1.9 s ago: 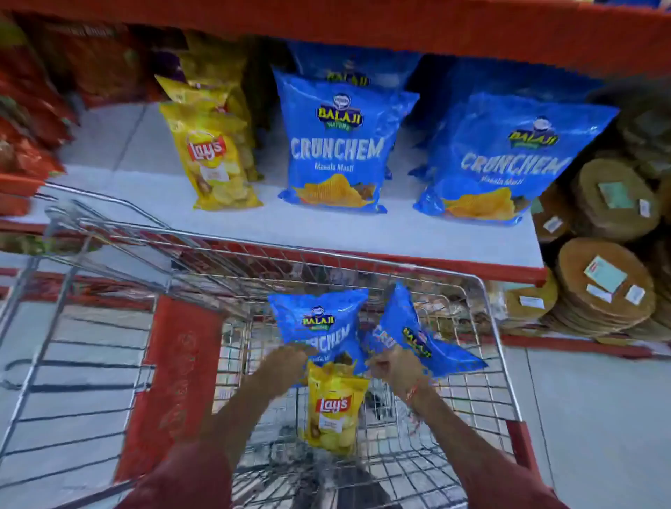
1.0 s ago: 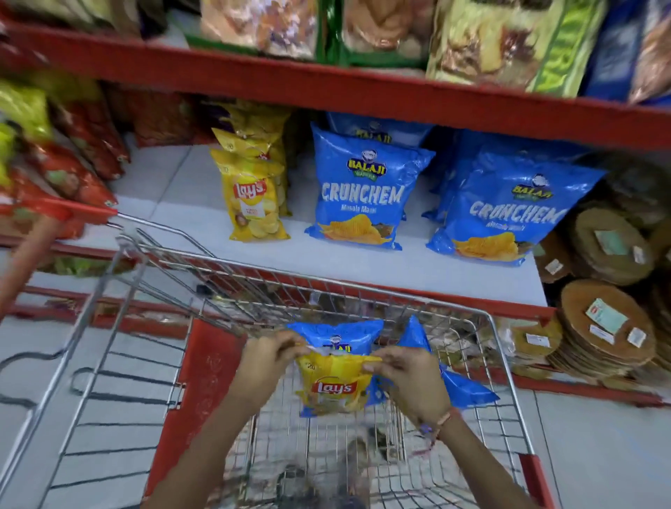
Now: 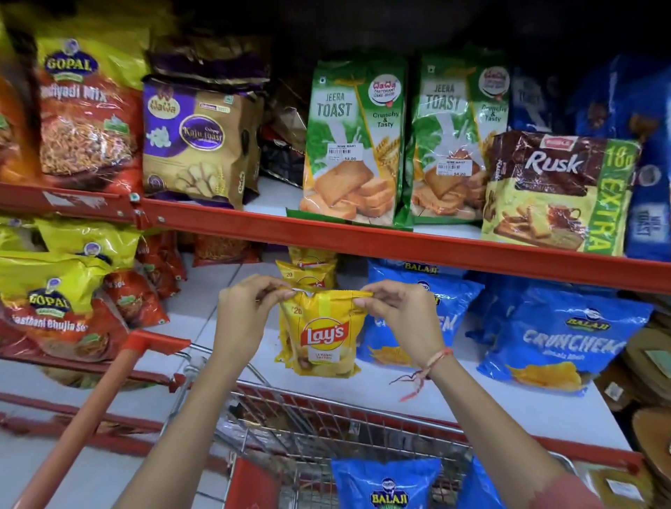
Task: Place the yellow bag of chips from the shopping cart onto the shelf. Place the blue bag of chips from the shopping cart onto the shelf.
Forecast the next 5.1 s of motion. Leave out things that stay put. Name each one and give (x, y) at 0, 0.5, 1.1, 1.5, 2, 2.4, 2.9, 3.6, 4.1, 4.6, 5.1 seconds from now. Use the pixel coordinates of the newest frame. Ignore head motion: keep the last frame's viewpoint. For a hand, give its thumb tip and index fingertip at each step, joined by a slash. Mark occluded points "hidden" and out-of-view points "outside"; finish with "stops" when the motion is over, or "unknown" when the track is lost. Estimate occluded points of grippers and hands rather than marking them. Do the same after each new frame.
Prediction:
yellow Lay's chips bag: (324, 333) (328, 349) stops
blue Balaji Crunchem chips bag: (386, 491) (386, 491) (386, 491) outside outside outside (503, 394) (476, 368) stops
blue Balaji Crunchem chips bag: (475, 491) (475, 491) (475, 491) (475, 491) (475, 491) (475, 491) (475, 491) (475, 491) (475, 491) outside outside
left hand: (290, 291)/(289, 291) (300, 314)/(296, 312) (356, 411)/(350, 409) (351, 471)/(348, 460) outside (356, 461)/(359, 457) (421, 338)/(425, 337) (424, 323)/(417, 321) (477, 426)/(472, 422) (489, 493)/(493, 480) outside
right hand: (358, 302)/(359, 296) (350, 313)/(352, 303) (425, 444)/(422, 438) (430, 471)/(446, 485) (465, 505)/(466, 504) (522, 475)/(529, 480) (589, 333)/(597, 336) (543, 323)/(541, 324) (549, 441)/(551, 430) outside outside

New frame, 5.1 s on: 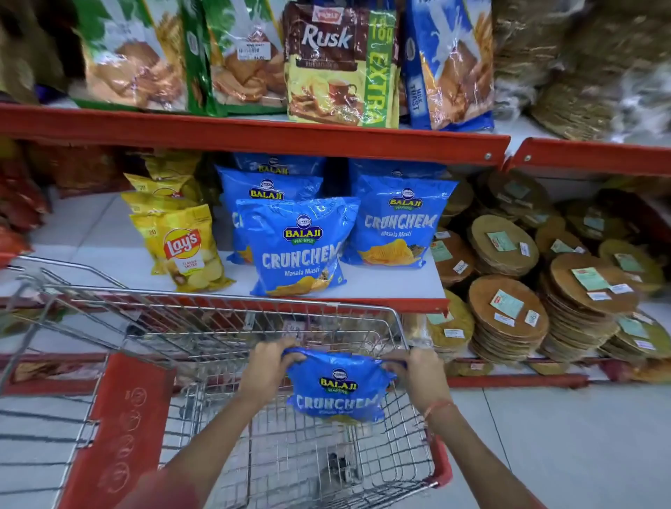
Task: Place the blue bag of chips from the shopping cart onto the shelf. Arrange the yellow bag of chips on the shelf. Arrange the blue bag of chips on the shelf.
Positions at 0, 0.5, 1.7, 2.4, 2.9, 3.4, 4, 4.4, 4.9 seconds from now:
yellow Lay's chips bag: (187, 249) (187, 249) (187, 249) (167, 252) (156, 254) stops
blue Balaji Crunchem chips bag: (299, 247) (299, 247) (299, 247) (299, 247) (299, 247) (287, 245) (257, 243) (264, 244) (265, 241)
blue Balaji Crunchem chips bag: (338, 386) (383, 296) (421, 255) (421, 255) (421, 255) (421, 255) (421, 255) (421, 255) (413, 255)
left hand: (302, 352)/(300, 354) (340, 240)/(337, 237) (239, 202)/(237, 203) (126, 214)/(135, 212) (126, 209)/(128, 194) (240, 205)/(235, 197) (203, 198)/(200, 197) (239, 188)/(231, 174) (379, 216)/(375, 210)
right hand: (384, 365)/(381, 359) (448, 243)/(447, 238) (296, 184)/(293, 178) (194, 213)/(189, 211) (173, 213)/(174, 194) (297, 205)/(300, 186) (282, 202)/(287, 194) (317, 205)/(319, 193) (437, 211)/(434, 198)

